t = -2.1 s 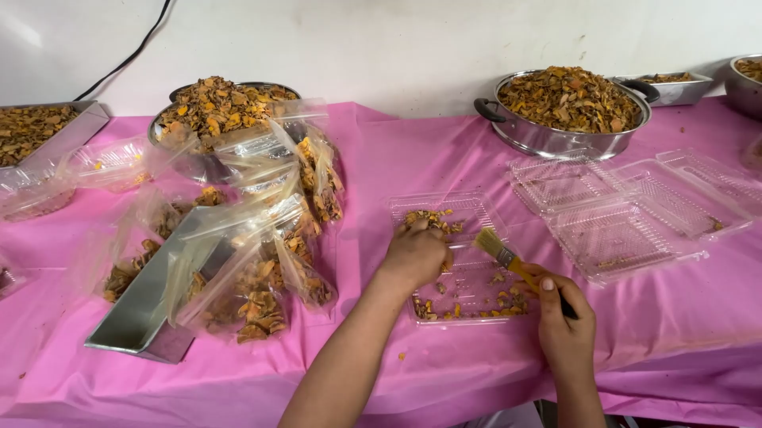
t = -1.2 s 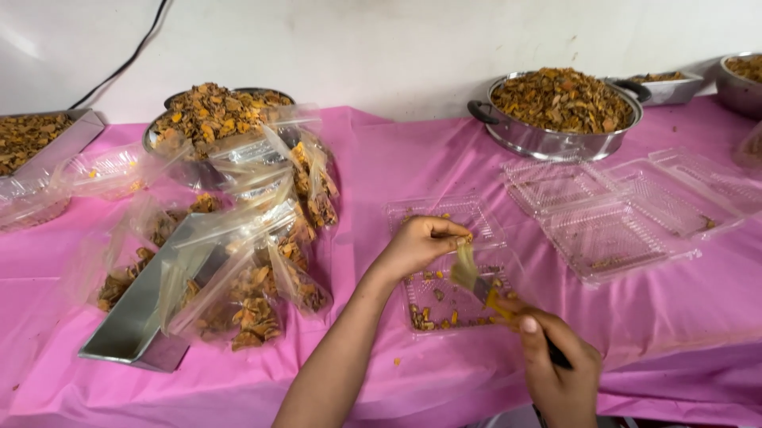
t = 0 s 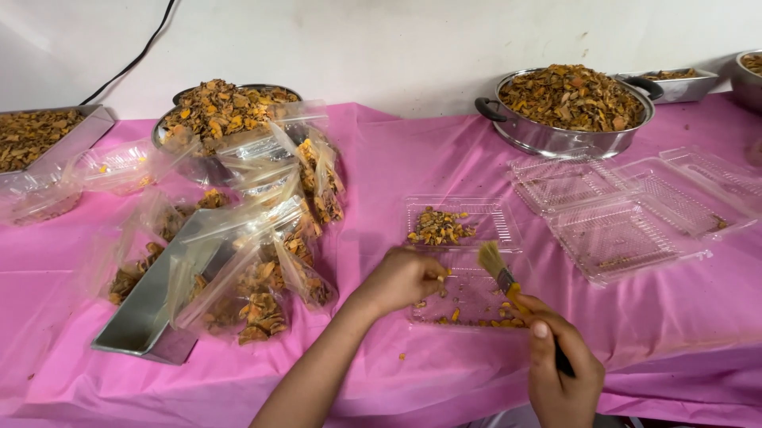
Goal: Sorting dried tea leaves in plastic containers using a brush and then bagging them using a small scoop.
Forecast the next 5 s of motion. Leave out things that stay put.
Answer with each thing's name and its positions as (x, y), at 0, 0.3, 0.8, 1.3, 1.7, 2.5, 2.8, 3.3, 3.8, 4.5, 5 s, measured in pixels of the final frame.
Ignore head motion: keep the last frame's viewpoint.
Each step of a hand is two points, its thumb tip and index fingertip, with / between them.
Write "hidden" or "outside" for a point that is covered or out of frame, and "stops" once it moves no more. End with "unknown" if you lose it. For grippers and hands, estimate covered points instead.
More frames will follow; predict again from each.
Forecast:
small paintbrush with yellow and black handle: (517, 297) (517, 310) (489, 322) (556, 319) (561, 304) (534, 311) (524, 304) (540, 313) (524, 311) (461, 305) (459, 300)
left hand: (443, 284)/(444, 282) (467, 252)/(470, 240) (465, 246)/(468, 233) (482, 298)/(486, 279) (522, 335)/(519, 303) (470, 243)/(476, 234) (472, 241)/(477, 233) (455, 215)/(454, 191) (439, 278)/(438, 272) (416, 258)/(416, 235) (422, 248)/(414, 230)
right hand: (540, 324)/(524, 314) (551, 340)/(532, 334) (502, 341)/(493, 335) (579, 342)/(570, 321) (588, 324)/(573, 313) (569, 353)/(551, 343) (552, 345)/(537, 334) (577, 347)/(555, 342) (539, 326)/(524, 320) (462, 321)/(452, 307) (451, 307)/(445, 297)

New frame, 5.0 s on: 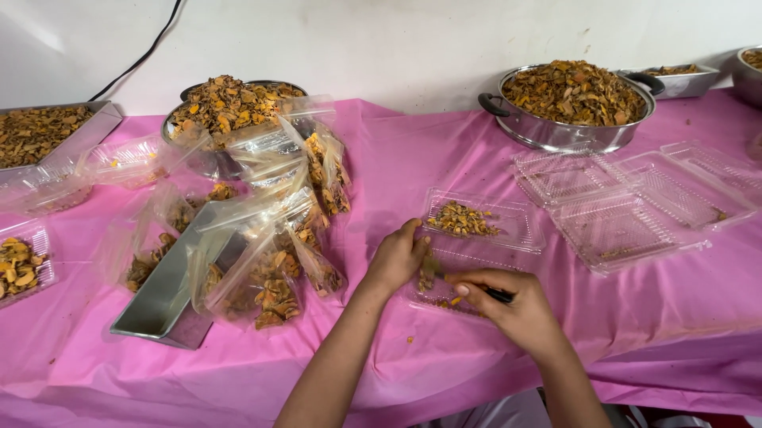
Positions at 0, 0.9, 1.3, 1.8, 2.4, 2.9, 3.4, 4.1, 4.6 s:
small paintbrush with yellow and black handle: (464, 283) (465, 264) (474, 260) (462, 248) (470, 252) (481, 245) (462, 267) (491, 270) (456, 264)
right hand: (457, 289)/(451, 280) (458, 260)/(455, 274) (466, 252)/(461, 259) (443, 240)/(460, 270) (452, 255)/(461, 264) (461, 247)/(464, 260) (459, 260)/(451, 268) (474, 258)/(474, 281) (442, 256)/(444, 273)

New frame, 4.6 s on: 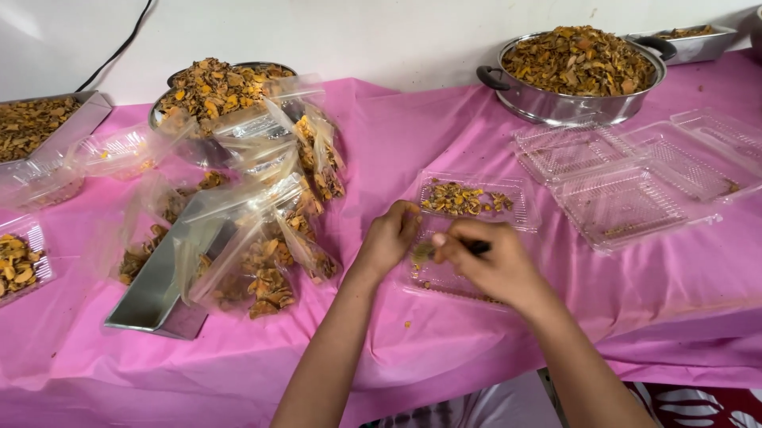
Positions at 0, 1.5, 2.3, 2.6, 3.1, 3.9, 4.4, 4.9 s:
small paintbrush with yellow and black handle: (451, 250) (475, 259) (548, 250) (550, 254) (576, 286) (619, 317) (556, 291) (607, 302)
left hand: (417, 222)/(419, 213) (418, 221)/(419, 212) (508, 305)/(532, 280) (516, 303)/(514, 298) (503, 252)/(515, 245) (455, 222)/(452, 224) (431, 237)/(436, 243) (500, 268)/(514, 264)
right hand: (436, 242)/(438, 259) (470, 257)/(453, 248) (570, 242)/(562, 248) (570, 250)/(563, 258) (622, 318)/(603, 315) (678, 338)/(651, 344) (573, 301)/(557, 301) (639, 316)/(622, 321)

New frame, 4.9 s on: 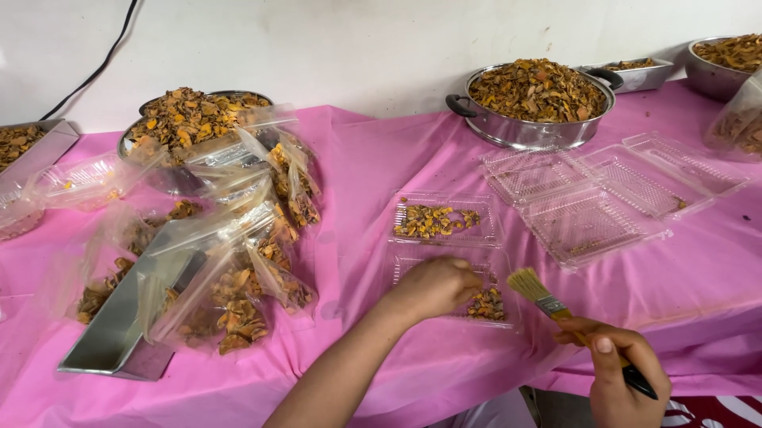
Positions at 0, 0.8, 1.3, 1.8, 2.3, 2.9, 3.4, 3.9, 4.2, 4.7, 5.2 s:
small paintbrush with yellow and black handle: (571, 323) (562, 325) (566, 327) (561, 329) (526, 332) (524, 333) (572, 340) (546, 324) (539, 327) (515, 332) (498, 311)
pinch of dried orange-brown leaf pieces: hidden hidden (475, 288) (472, 282) (468, 278) (460, 266) hidden hidden hidden hidden hidden
left hand: (473, 291)/(486, 287) (485, 298)/(487, 297) (468, 293)/(441, 292) (472, 285)/(448, 288) (466, 283)/(460, 290) (460, 270)/(456, 278) (438, 246)/(450, 226) (475, 307)/(459, 309) (469, 278)/(456, 290) (468, 262)/(462, 273) (457, 254)/(468, 254)
right hand: (601, 337)/(587, 342) (592, 345)/(578, 349) (594, 344)/(581, 350) (595, 348)/(579, 354) (548, 340)/(524, 344) (545, 342)/(518, 340) (599, 356)/(579, 361) (569, 342)/(554, 348) (565, 357)/(550, 363) (531, 343)/(509, 339) (506, 336)/(495, 339)

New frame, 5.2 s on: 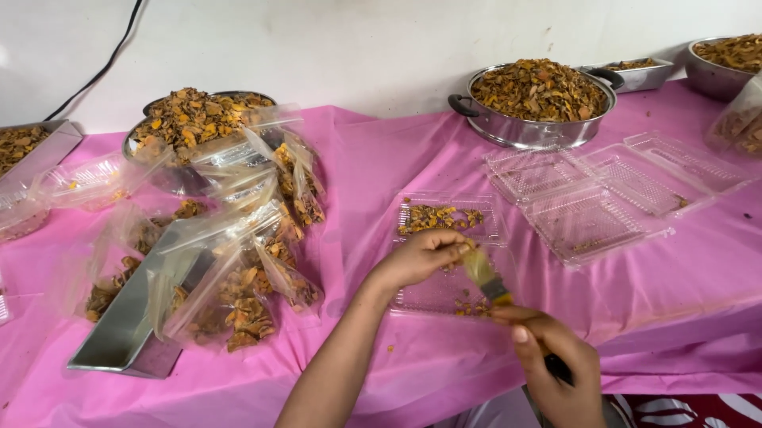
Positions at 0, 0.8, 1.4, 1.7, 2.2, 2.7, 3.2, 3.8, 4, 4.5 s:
small paintbrush with yellow and black handle: (508, 308) (549, 314) (531, 311) (532, 310) (528, 307) (535, 306) (508, 326) (523, 295) (511, 285) (521, 283)
left hand: (465, 252)/(476, 253) (451, 279)/(445, 271) (468, 283)/(474, 276) (469, 313)/(480, 280) (488, 324)/(499, 318) (473, 291)/(476, 296) (468, 256)/(475, 244) (496, 327)/(498, 289) (490, 334)/(506, 323) (466, 282)/(464, 289)
right hand: (517, 333)/(505, 336) (567, 331)/(555, 336) (544, 322)/(533, 326) (546, 323)/(536, 328) (542, 319)/(530, 327) (554, 324)/(542, 329) (520, 336)/(502, 340) (535, 312)/(524, 313) (516, 299)/(509, 300) (525, 299)/(513, 287)

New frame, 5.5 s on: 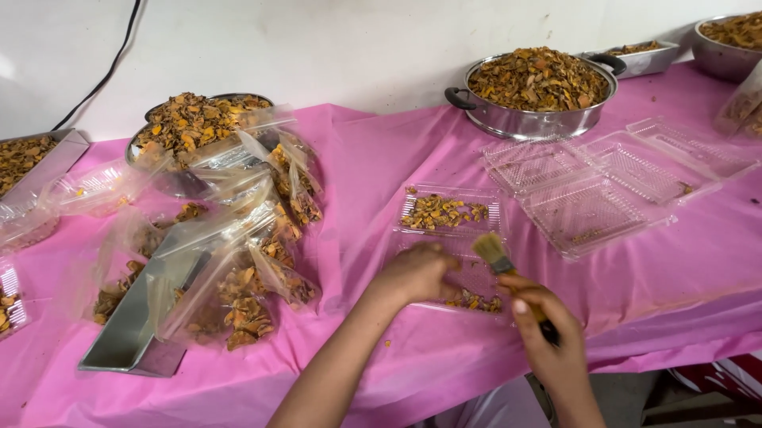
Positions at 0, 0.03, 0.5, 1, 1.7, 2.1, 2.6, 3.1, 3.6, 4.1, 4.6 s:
small paintbrush with yellow and black handle: (514, 283) (507, 281) (500, 272) (501, 294) (510, 303) (508, 299) (421, 277) (438, 257) (467, 252) (488, 247) (445, 263)
left hand: (458, 301)/(459, 274) (457, 302)/(460, 274) (484, 305)/(491, 302) (454, 256)/(461, 258) (457, 253)/(465, 256) (415, 219)/(424, 207) (384, 226)/(376, 210) (383, 227)/(379, 210) (381, 230)/(378, 208) (369, 234)/(377, 209) (383, 233)/(380, 213)
right hand: (516, 304)/(504, 302) (513, 301)/(502, 301) (509, 283)/(499, 284) (517, 313)/(494, 311) (533, 316)/(505, 318) (525, 311)/(504, 317) (416, 282)/(408, 276) (426, 263)/(426, 258) (460, 249)/(450, 245) (485, 237)/(481, 244) (437, 262)/(435, 265)

